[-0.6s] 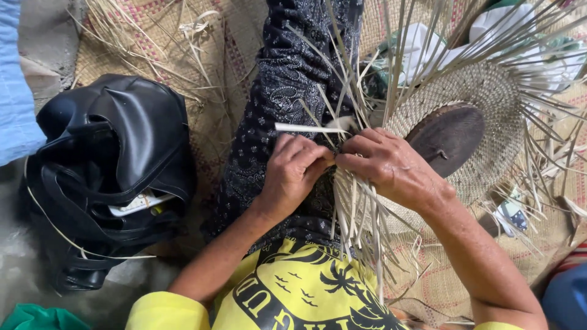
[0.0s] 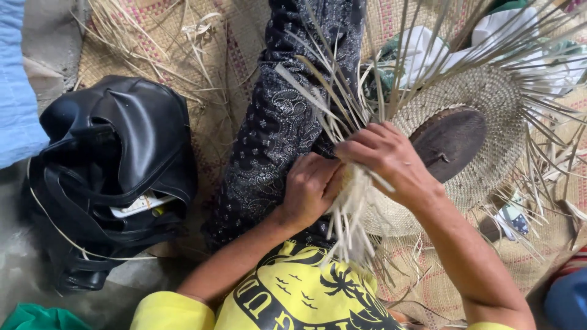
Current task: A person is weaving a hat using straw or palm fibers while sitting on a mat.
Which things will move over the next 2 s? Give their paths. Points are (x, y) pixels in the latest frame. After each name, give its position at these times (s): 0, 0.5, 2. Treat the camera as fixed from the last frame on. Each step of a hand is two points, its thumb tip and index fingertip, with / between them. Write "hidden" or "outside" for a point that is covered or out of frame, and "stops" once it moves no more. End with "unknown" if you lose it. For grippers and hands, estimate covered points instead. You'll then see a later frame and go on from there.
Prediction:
right hand: (344, 156)/(343, 155) (342, 172)/(342, 168) (355, 171)/(351, 173)

